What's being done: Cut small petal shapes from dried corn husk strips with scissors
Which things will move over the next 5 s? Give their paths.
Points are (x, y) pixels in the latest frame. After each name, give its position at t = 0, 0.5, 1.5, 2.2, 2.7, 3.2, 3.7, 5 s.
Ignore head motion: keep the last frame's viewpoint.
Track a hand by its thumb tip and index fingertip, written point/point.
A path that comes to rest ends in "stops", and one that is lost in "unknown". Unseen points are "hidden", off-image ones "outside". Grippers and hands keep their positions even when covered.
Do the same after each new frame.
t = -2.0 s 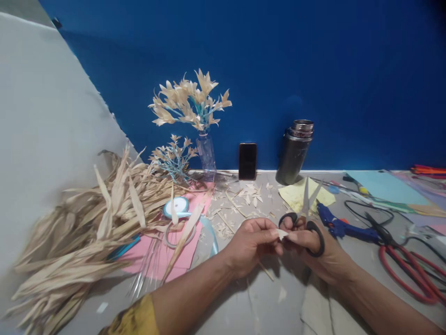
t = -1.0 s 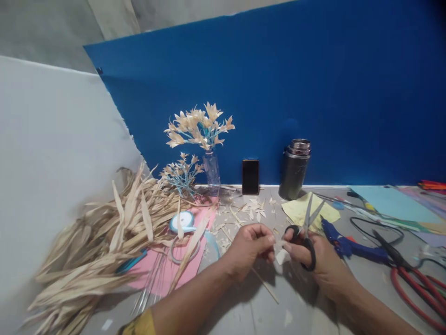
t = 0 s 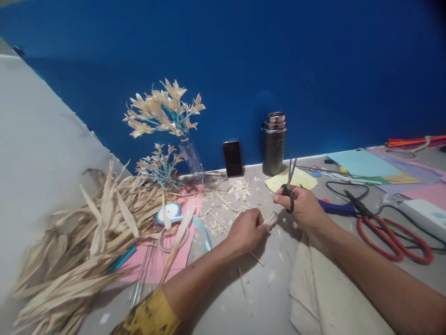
black-handled scissors: (289, 189) (279, 206) (261, 241) (269, 214) (252, 236) (253, 238) (259, 227) (270, 217)
wide corn husk piece: (270, 223) (240, 205) (240, 221) (254, 224) (234, 211) (233, 213) (236, 217) (253, 228)
left hand: (267, 228)/(261, 228) (240, 213)/(235, 223) (239, 213)/(237, 223) (255, 226)/(249, 232) (234, 210)/(231, 216) (236, 213)/(230, 219) (240, 217)/(235, 223) (252, 229)/(248, 235)

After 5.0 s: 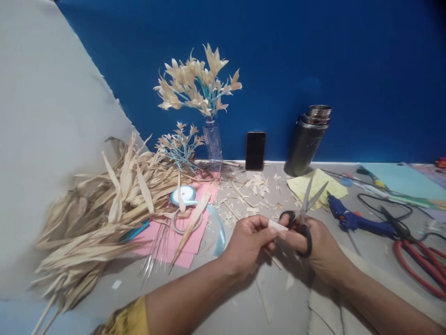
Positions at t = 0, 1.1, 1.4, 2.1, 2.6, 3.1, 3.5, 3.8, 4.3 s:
black-handled scissors: (301, 220) (303, 223) (305, 222) (308, 217) (309, 221) (315, 215) (312, 220) (310, 220) (298, 222)
wide corn husk piece: (277, 227) (279, 235) (283, 239) (286, 241) (288, 246) (271, 223) (279, 231) (280, 235) (271, 221)
left hand: (282, 230)/(273, 235) (280, 236)/(277, 238) (282, 234)/(274, 238) (283, 237)/(275, 240) (285, 241)/(277, 245) (272, 223)/(266, 228) (277, 226)/(273, 233) (279, 228)/(270, 234) (276, 226)/(269, 229)
right hand: (278, 234)/(282, 231) (277, 244)/(285, 237) (278, 242)/(281, 231) (292, 236)/(291, 234) (292, 241)/(294, 241) (287, 231)/(290, 232) (289, 234)/(289, 235) (283, 234)/(286, 230) (274, 232)/(280, 235)

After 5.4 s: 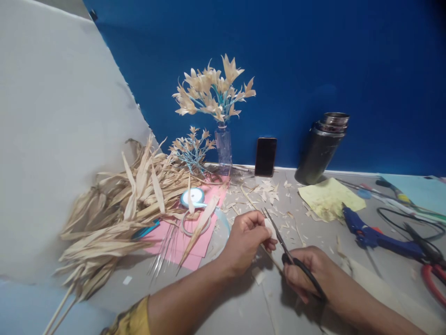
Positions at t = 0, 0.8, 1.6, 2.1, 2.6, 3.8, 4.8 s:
black-handled scissors: (289, 257) (288, 252) (299, 263) (296, 264) (295, 259) (317, 233) (288, 258)
wide corn husk piece: (269, 226) (270, 228) (274, 233) (271, 231) (265, 225) (287, 242) (269, 231)
left hand: (272, 234)/(265, 234) (275, 232)/(268, 234) (276, 232)/(268, 234) (274, 230)/(265, 233) (271, 227)/(262, 227) (289, 240)/(283, 247) (272, 237)/(268, 236)
right hand: (277, 270)/(302, 293) (277, 261)/(307, 294) (296, 271)/(301, 301) (288, 284)/(307, 300) (291, 281)/(312, 298) (291, 245)/(295, 242) (278, 271)/(303, 298)

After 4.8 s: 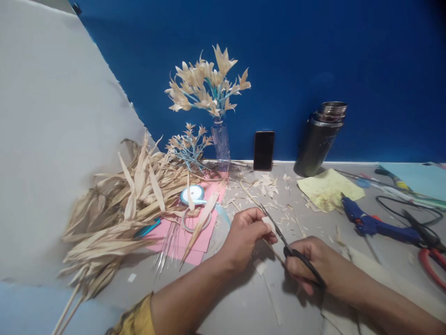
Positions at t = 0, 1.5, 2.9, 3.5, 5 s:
black-handled scissors: (289, 249) (289, 250) (322, 224) (298, 232) (289, 250)
wide corn husk piece: (268, 223) (268, 225) (289, 242) (273, 221) (262, 217)
left hand: (272, 230)/(268, 229) (271, 231)/(266, 225) (297, 247)/(284, 243) (276, 222)/(268, 223) (268, 217)/(261, 220)
right hand: (279, 262)/(304, 286) (279, 264)/(302, 289) (293, 237)/(297, 235) (284, 239)/(287, 251) (279, 265)/(307, 289)

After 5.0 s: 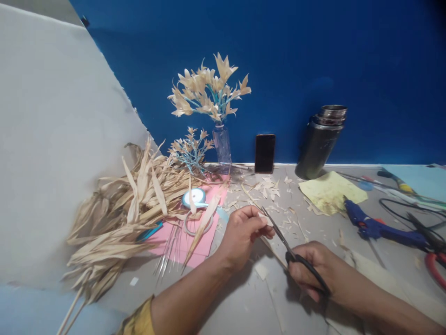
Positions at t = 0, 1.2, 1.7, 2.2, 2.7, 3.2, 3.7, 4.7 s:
black-handled scissors: (291, 254) (316, 229) (315, 230) (325, 231) (325, 227) (333, 222) (333, 202) (317, 213)
wide corn husk piece: (264, 220) (285, 238) (289, 241) (294, 242) (294, 243) (293, 228) (263, 182) hidden
small rectangular corn husk offcut: (261, 270) (261, 270) (261, 270) (261, 270) (261, 270) (261, 270) (261, 270) (260, 256)
left hand: (270, 220)/(263, 223) (289, 237)/(280, 241) (293, 239)/(282, 242) (292, 238)/(285, 243) (275, 219)/(279, 237) (291, 222)/(281, 229) (267, 174)/(263, 175) (255, 248)/(258, 253)
right hand: (281, 269)/(310, 294) (288, 243)/(292, 238) (289, 247)/(294, 240) (297, 248)/(297, 240) (296, 240)/(300, 240) (308, 233)/(307, 234) (310, 214)/(311, 215) (296, 224)/(305, 225)

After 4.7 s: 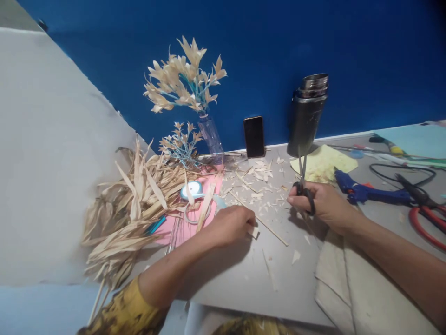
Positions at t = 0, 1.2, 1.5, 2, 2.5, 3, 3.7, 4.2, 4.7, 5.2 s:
black-handled scissors: (302, 187) (296, 193) (296, 192) (295, 194) (299, 194) (308, 187) (308, 197) (306, 193) (306, 197) (302, 196)
small rectangular corn husk offcut: (254, 233) (255, 184) (259, 188) (267, 197) (278, 209) (284, 210) (284, 217) (279, 212) (283, 215) (282, 213)
left hand: (250, 227)/(253, 230) (254, 190)/(259, 187) (260, 200)/(264, 204) (279, 210)/(287, 210) (284, 207)/(277, 208) (281, 209)/(278, 210) (281, 217)/(282, 220) (282, 218)/(284, 220) (280, 215)/(279, 219) (285, 213)/(279, 216)
right hand: (283, 199)/(292, 200) (284, 205)/(287, 203) (285, 204)/(289, 204) (277, 209)/(284, 208) (279, 212)/(284, 206) (289, 207)/(288, 204) (281, 217)/(293, 214) (280, 213)/(291, 212) (282, 215)/(292, 212) (278, 215)/(285, 210)

